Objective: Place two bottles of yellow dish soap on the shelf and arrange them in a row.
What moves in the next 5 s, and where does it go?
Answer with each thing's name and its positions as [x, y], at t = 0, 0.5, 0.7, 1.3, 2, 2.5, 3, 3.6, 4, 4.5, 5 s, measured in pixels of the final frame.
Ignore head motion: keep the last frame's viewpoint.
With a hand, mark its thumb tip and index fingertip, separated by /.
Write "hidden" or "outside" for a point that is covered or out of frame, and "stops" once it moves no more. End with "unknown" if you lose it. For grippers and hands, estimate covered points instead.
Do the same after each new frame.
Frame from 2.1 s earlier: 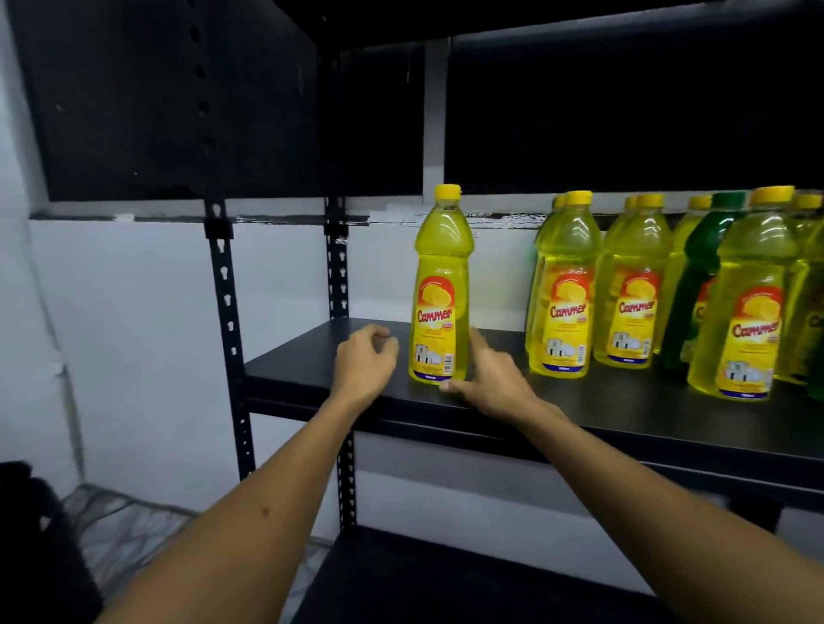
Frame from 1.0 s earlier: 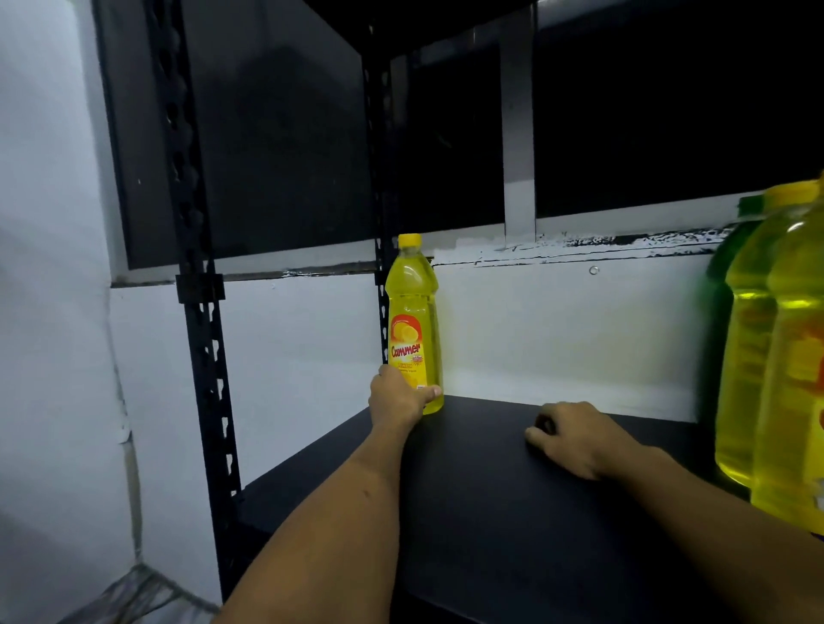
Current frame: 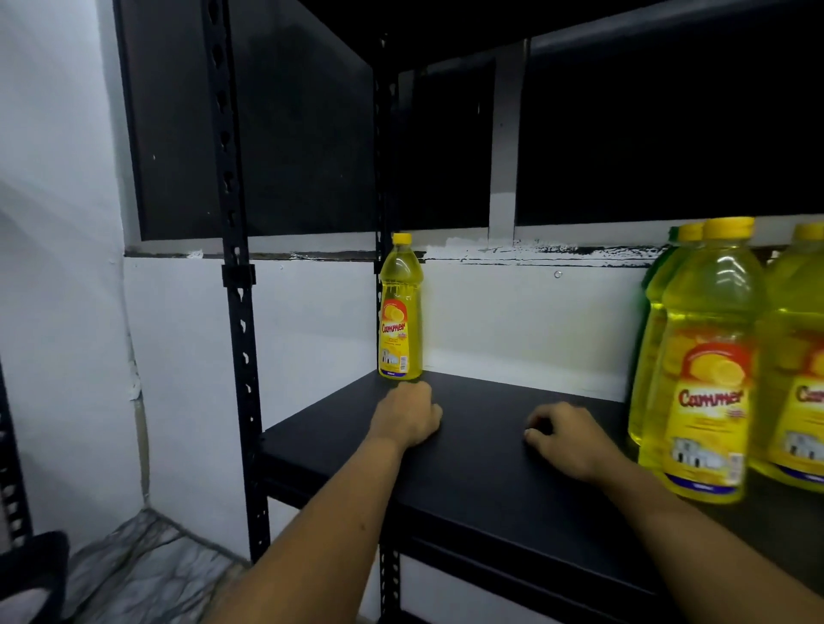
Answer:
yellow dish soap bottle: [706, 367] [706, 367] [706, 367] [686, 354] [593, 357] [482, 341] [372, 317] [379, 313] stops
yellow dish soap bottle: [655, 337] [655, 337] [655, 337] [655, 337] [655, 337] [655, 337] [655, 337] [655, 337] [655, 337] [655, 337] [684, 343]
left hand: [432, 404]/[423, 410] [471, 462]/[472, 456] [469, 460]/[472, 450] [465, 457]/[470, 445] [641, 434]/[549, 386] [513, 418]/[461, 379] [385, 369]/[358, 353] [383, 361]/[376, 349] [391, 363]/[364, 353] [458, 427]/[455, 426] [509, 431]/[499, 424]
right hand: [525, 430]/[525, 428] [689, 473]/[672, 457] [697, 473]/[762, 458] [649, 465]/[716, 412] [653, 486]/[662, 448] [545, 450]/[547, 452] [481, 401]/[488, 408] [483, 397]/[488, 401] [491, 402]/[494, 404] [603, 418]/[600, 412] [636, 423]/[713, 386]

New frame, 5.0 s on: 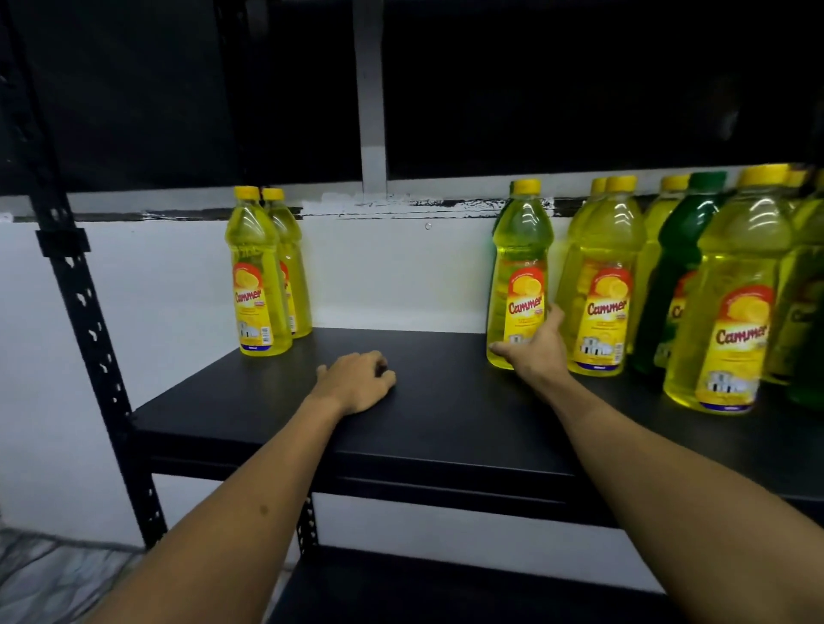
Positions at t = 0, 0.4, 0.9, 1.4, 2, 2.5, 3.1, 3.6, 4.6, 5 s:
yellow dish soap bottle: [520, 278] [491, 279] [433, 288] [421, 291] [219, 289] stops
green dish soap bottle: [497, 257] [497, 257] [497, 257] [497, 257] [497, 257] [497, 257] [497, 257] [497, 257] [504, 264] [405, 277]
left hand: [391, 370]/[384, 366] [390, 368]/[383, 362] [379, 338]/[380, 331] [451, 357]/[402, 342] [238, 353]/[202, 345] [229, 349]/[209, 332] [235, 346]/[211, 331] [237, 343]/[217, 324] [387, 359]/[374, 356] [377, 358]/[367, 348]
right hand: [489, 347]/[543, 310] [463, 351]/[511, 319] [446, 365]/[455, 322] [466, 373]/[464, 374] [353, 369]/[351, 376] [352, 351]/[359, 356] [356, 353]/[355, 359] [369, 358]/[365, 361] [486, 319]/[525, 293] [408, 336]/[430, 294]

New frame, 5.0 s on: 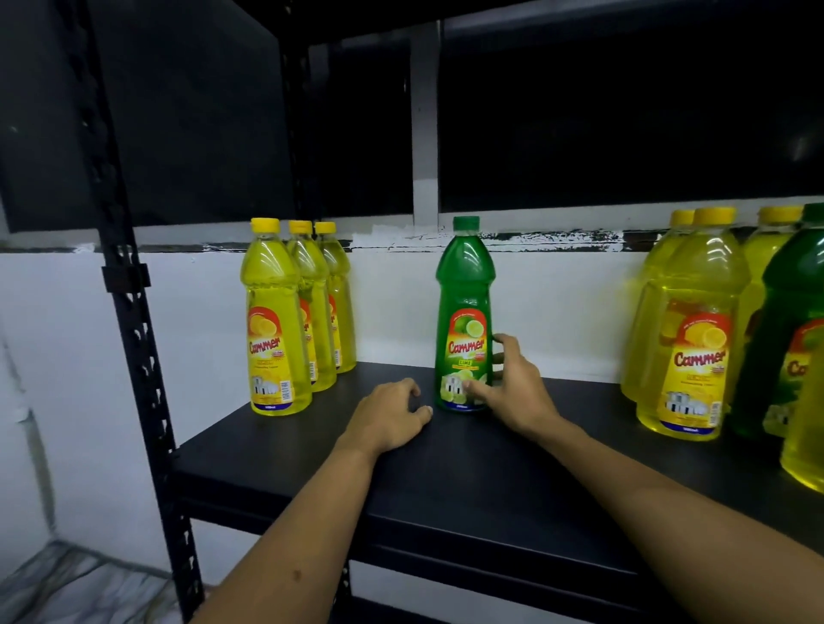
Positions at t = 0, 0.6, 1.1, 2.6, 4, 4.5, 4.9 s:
green dish soap bottle: [463, 318] [419, 318] [413, 305] [427, 305] stops
green dish soap bottle: [785, 328] [785, 328] [785, 328] [785, 328] [802, 332] outside [767, 364]
left hand: [429, 403]/[418, 391] [443, 387]/[397, 357] [433, 360]/[397, 347] [587, 443]/[578, 449] [612, 444]/[603, 444] [606, 449]/[602, 454] [575, 451]/[567, 452]
right hand: [464, 382]/[488, 336] [486, 391]/[485, 376] [479, 391]/[482, 396] [701, 432]/[694, 417] [745, 399]/outside [776, 434]/outside [701, 469]/[821, 453]

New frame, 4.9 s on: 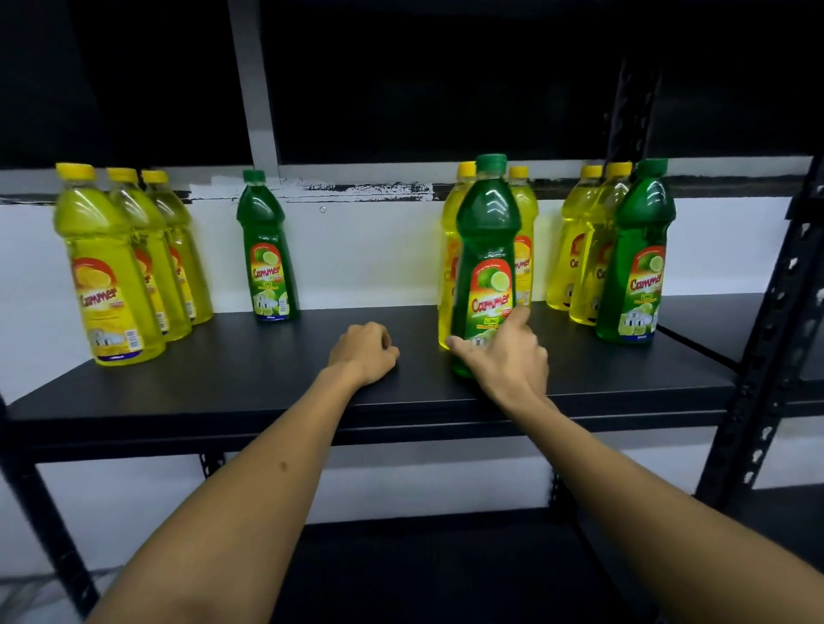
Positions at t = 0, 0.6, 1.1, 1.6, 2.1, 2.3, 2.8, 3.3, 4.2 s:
green dish soap bottle: [485, 268] [275, 268] [276, 268] [259, 261] [255, 257] stops
left hand: [391, 347]/[388, 350] [220, 372]/[212, 376] [291, 312]/[243, 306] [295, 311]/[244, 306] [279, 303]/[243, 299] [278, 303]/[242, 298] [275, 304]/[239, 296] [306, 324]/[300, 309] [429, 343]/[425, 340]
right hand: [449, 335]/[511, 316] [247, 341]/[310, 312] [325, 351]/[358, 314] [336, 334]/[360, 330] [345, 319]/[364, 320] [348, 318]/[366, 320] [350, 322]/[362, 323] [379, 345]/[383, 346] [601, 315]/[677, 295]

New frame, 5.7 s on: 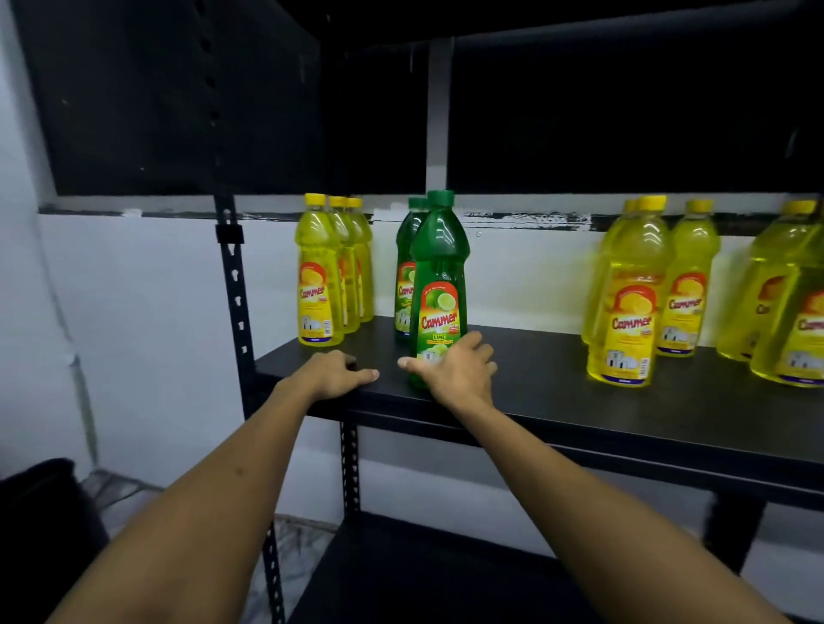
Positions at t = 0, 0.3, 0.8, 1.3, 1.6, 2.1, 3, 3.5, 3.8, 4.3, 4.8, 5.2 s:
green dish soap bottle: [438, 291] [432, 293] [426, 288] [405, 280] stops
yellow dish soap bottle: [632, 295] [632, 295] [632, 295] [632, 295] [632, 295] [632, 295] [632, 295] [602, 294] [547, 292] [539, 288] [508, 271] [507, 269]
left hand: [378, 371]/[352, 362] [376, 354]/[361, 345] [441, 359]/[408, 331] [413, 341]/[399, 326] [412, 340]/[397, 324] [417, 340]/[399, 324] [500, 369]/[498, 372] [495, 367]/[494, 372] [487, 354]/[490, 363] [544, 352]/[518, 343] [507, 324]/[493, 319] [506, 320]/[489, 320]
right hand: [401, 359]/[466, 343] [443, 387]/[471, 359] [480, 362]/[498, 365] [467, 353]/[489, 354] [467, 347]/[487, 349] [475, 349]/[489, 355] [629, 356]/[706, 310] [579, 358]/[613, 325] [532, 365]/[555, 321] [563, 361]/[560, 359] [554, 353]/[557, 357] [556, 356]/[556, 357]

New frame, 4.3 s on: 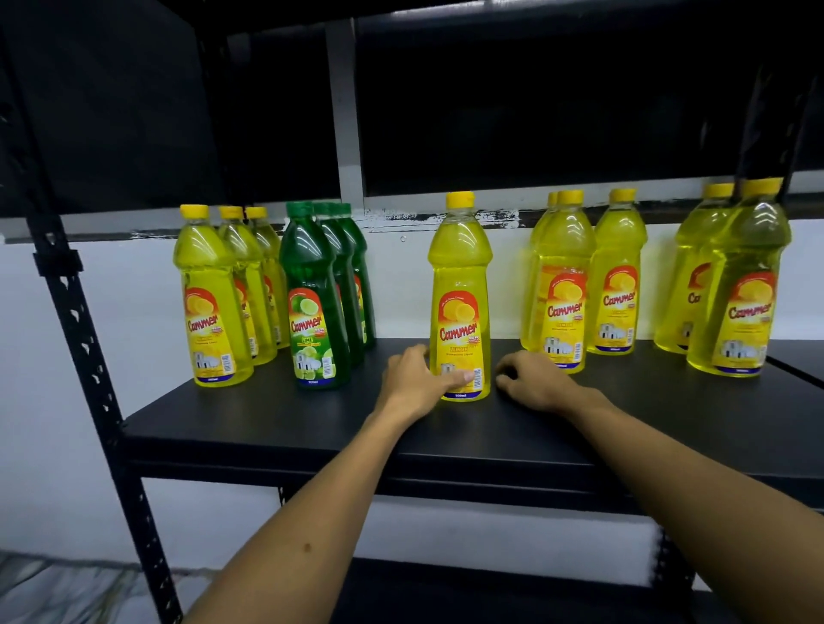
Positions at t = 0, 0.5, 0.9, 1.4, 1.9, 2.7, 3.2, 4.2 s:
yellow dish soap bottle: [460, 300] [431, 279] [431, 277] [430, 277] [430, 277] [430, 277] [430, 277] hidden
yellow dish soap bottle: [563, 284] [563, 284] [563, 284] [563, 284] [548, 288] [471, 295] [456, 293] [434, 290]
yellow dish soap bottle: [538, 274] [538, 274] [538, 274] [538, 274] [538, 274] [538, 274] [538, 274] [554, 278]
left hand: [473, 371]/[447, 362] [439, 337]/[425, 332] [438, 332]/[422, 334] [432, 361]/[422, 363] [429, 371]/[421, 377] [481, 379]/[460, 339] [458, 377]/[450, 351] [437, 361]/[418, 347]
right hand: [498, 377]/[497, 373] [489, 367]/[493, 370] [492, 370]/[492, 370] [556, 338]/[589, 318] [523, 355]/[562, 324] [519, 372]/[520, 362] [520, 375]/[522, 377] [541, 338]/[571, 315]

